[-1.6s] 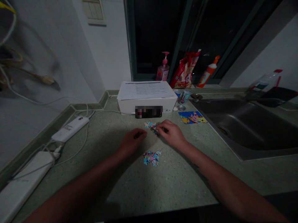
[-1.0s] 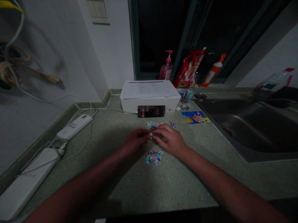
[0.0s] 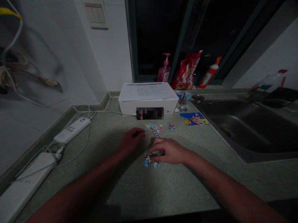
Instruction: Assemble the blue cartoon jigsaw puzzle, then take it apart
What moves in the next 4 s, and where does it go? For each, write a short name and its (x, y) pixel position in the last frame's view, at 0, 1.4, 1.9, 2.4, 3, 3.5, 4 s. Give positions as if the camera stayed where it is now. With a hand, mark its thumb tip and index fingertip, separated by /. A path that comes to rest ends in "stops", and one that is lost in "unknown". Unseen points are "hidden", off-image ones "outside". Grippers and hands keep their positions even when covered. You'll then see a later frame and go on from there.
pink patterned jigsaw piece: hidden (148, 137) (149, 139) (149, 140) (151, 155) hidden hidden
left hand: (143, 134)/(144, 133) (147, 136)/(146, 139) (148, 137)/(147, 141) (149, 137)/(148, 142) (142, 133)/(143, 134) (147, 136)/(148, 128) (145, 136)/(148, 133)
right hand: (151, 161)/(148, 155) (149, 139)/(148, 136) (152, 142)/(149, 138) (151, 143)/(150, 139) (153, 160)/(150, 155) (155, 142)/(153, 143) (159, 128)/(157, 125)

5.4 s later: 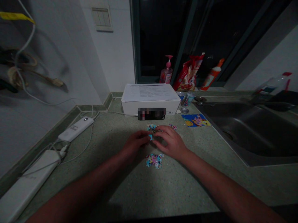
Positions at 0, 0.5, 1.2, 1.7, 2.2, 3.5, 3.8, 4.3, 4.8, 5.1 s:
light blue jigsaw piece: (150, 136) (152, 136) (175, 126) (156, 146) (153, 155) hidden hidden hidden hidden hidden
left hand: (151, 138)/(151, 135) (151, 137)/(150, 139) (146, 133)/(146, 133) (145, 134)/(146, 133) (145, 134)/(146, 133) (147, 147)/(146, 146) (147, 145)/(146, 144) stops
right hand: (154, 140)/(152, 136) (155, 139)/(154, 135) (177, 126)/(177, 125) (158, 148)/(157, 146) (155, 155)/(154, 153) (159, 154)/(157, 151) (151, 155)/(148, 148) (151, 154)/(150, 155) stops

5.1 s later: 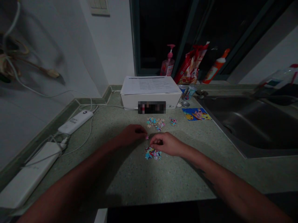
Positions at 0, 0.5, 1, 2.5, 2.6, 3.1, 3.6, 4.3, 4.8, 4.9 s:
pale pink and yellow jigsaw piece: (147, 138) (147, 137) (154, 134) (179, 126) (179, 126) (179, 128) stops
blue and pink jigsaw piece: hidden hidden hidden hidden hidden (153, 152) (154, 147) (177, 127) hidden hidden
left hand: (147, 136)/(146, 136) (147, 137)/(146, 136) (152, 136)/(151, 136) (150, 133)/(150, 130) (150, 133)/(149, 130) (147, 130)/(147, 128) (148, 133)/(149, 132) (157, 154)/(159, 151) (153, 148)/(154, 149) (153, 147)/(154, 149)
right hand: (151, 147)/(151, 147) (152, 146)/(152, 147) (155, 133)/(155, 134) (180, 127)/(180, 127) (180, 128)/(179, 125) (155, 159)/(153, 155) (155, 153)/(156, 151) (176, 129)/(176, 129) (180, 127)/(179, 128) (180, 127)/(180, 129)

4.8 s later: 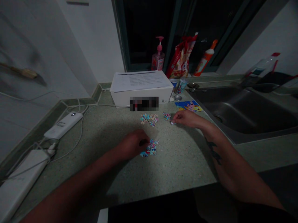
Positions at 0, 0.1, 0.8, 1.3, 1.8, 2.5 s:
right hand: (173, 121)/(173, 122) (173, 121)/(173, 123) (175, 119)/(174, 120) (173, 123)/(172, 122) (166, 116)/(165, 116) (154, 126)/(153, 125)

